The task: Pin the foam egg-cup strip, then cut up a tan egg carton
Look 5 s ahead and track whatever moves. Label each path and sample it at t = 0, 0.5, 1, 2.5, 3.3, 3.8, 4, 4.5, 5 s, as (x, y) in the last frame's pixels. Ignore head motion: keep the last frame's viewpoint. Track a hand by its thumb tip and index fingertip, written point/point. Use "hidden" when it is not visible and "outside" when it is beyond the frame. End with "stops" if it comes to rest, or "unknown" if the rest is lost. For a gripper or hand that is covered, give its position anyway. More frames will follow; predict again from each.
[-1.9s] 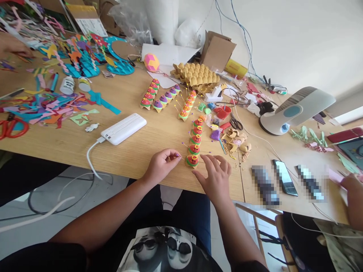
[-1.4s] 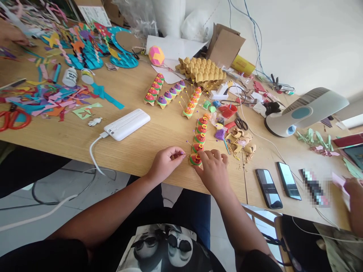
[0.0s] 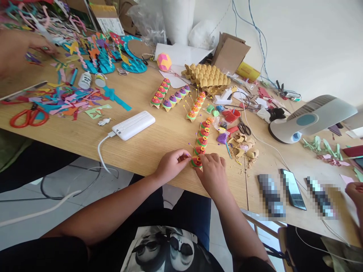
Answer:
left hand: (190, 158)/(190, 158) (190, 157)/(190, 157) (190, 158)/(190, 159) (189, 159)/(189, 152) (188, 159)/(188, 148) (183, 154)/(179, 146) (182, 155)/(178, 145) (177, 148)/(174, 140) (184, 123)/(185, 112)
right hand: (196, 166)/(198, 160) (196, 165)/(198, 161) (197, 165)/(198, 161) (196, 166)/(199, 155) (222, 176)/(227, 167) (215, 181)/(223, 172) (210, 177)/(217, 166) (199, 168)/(203, 156) (198, 167)/(201, 159)

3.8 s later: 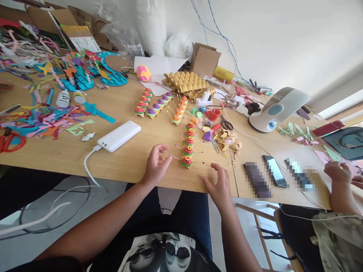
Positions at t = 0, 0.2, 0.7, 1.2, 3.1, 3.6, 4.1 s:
left hand: (171, 155)/(167, 148) (171, 156)/(166, 148) (165, 151)/(161, 144) (169, 127)/(169, 116) (168, 105)/(171, 103) unknown
right hand: (204, 176)/(211, 166) (199, 172)/(204, 161) (188, 166)/(191, 155) (188, 166)/(189, 157) stops

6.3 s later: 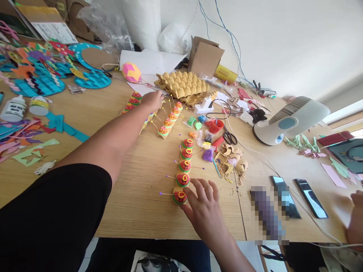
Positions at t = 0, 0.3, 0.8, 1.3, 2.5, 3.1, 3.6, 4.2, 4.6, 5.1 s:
orange-topped egg-cup strip: (171, 120) (171, 120) (171, 120) (171, 120) (158, 122) hidden hidden (121, 115) stops
purple-topped egg-cup strip: (149, 119) (149, 119) (149, 119) (149, 119) (149, 119) (149, 119) (149, 119) (149, 119) (149, 119) (138, 117)
red-topped green egg-cup strip: (133, 102) (133, 102) (133, 102) (133, 102) (133, 102) (133, 102) (133, 102) (133, 102) (120, 112) (123, 109)
thin pin with purple head: hidden (163, 94) (137, 69) (134, 140) (138, 136) stops
left hand: (162, 97)/(159, 97) (162, 96)/(158, 94) (144, 70)/(146, 75) (140, 136)/(144, 140) stops
right hand: (181, 201)/(183, 189) (182, 201)/(183, 189) (181, 202)/(183, 189) (189, 153)/(189, 144) (159, 125)/(160, 119) unknown

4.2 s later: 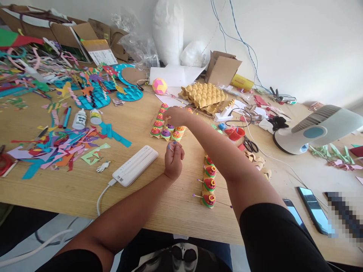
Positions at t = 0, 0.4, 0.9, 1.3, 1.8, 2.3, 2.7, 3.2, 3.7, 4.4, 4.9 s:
right hand: (171, 121)/(164, 120) (164, 125)/(162, 126) (172, 127)/(164, 122) (171, 127)/(165, 125) (169, 126)/(164, 126) (180, 119)/(173, 114) (180, 130)/(178, 126) (176, 130)/(176, 125) (178, 126)/(174, 121) (209, 204)/(207, 190) (205, 207)/(207, 197)

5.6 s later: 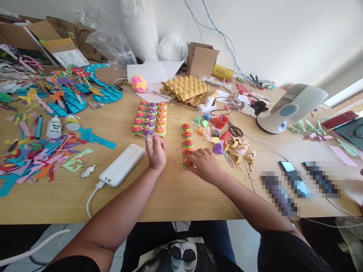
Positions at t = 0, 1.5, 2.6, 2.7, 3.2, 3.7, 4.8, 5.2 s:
red and green egg-cup strip with yellow rings: (188, 145) (185, 122) stops
thin pin with purple head: (154, 138) (190, 153) (196, 155) (196, 155) (197, 154) (198, 155) (199, 155) (201, 161)
left hand: (157, 136)/(158, 139) (193, 157)/(192, 158) (193, 158)/(193, 161) (193, 158)/(192, 162) (194, 159)/(192, 165) (190, 159)/(190, 162) stops
right hand: (189, 167)/(188, 160) (191, 158)/(192, 154) (198, 156)/(198, 156) (198, 155)/(198, 156) (199, 158)/(199, 157) (200, 152)/(197, 153) (198, 154)/(201, 158) (199, 163)/(204, 165)

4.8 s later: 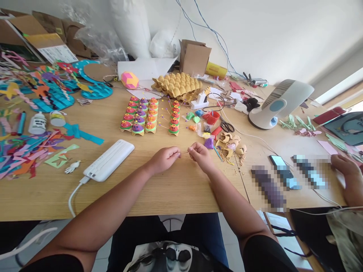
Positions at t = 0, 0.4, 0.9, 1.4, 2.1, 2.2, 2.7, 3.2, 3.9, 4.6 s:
thin pin with purple head: (188, 149) (190, 155) (192, 158) (220, 135) (198, 140) (190, 145) (195, 147) (191, 147) (185, 147) (199, 144)
left hand: (180, 154)/(180, 158) (179, 155)/(180, 158) (183, 159)/(181, 164) (178, 151)/(176, 155) (181, 149)/(181, 153) (181, 151)/(181, 155) (181, 151)/(179, 156) (176, 144)/(176, 148) (182, 151)/(181, 155) (179, 151)/(179, 155)
right hand: (186, 147)/(191, 151) (188, 156)/(193, 158) (189, 155)/(188, 159) (216, 141)/(217, 148) (198, 141)/(197, 141) (192, 143)/(191, 143) (193, 148)/(191, 150) (184, 158)/(183, 159) (186, 148)/(187, 147) (198, 141)/(200, 146)

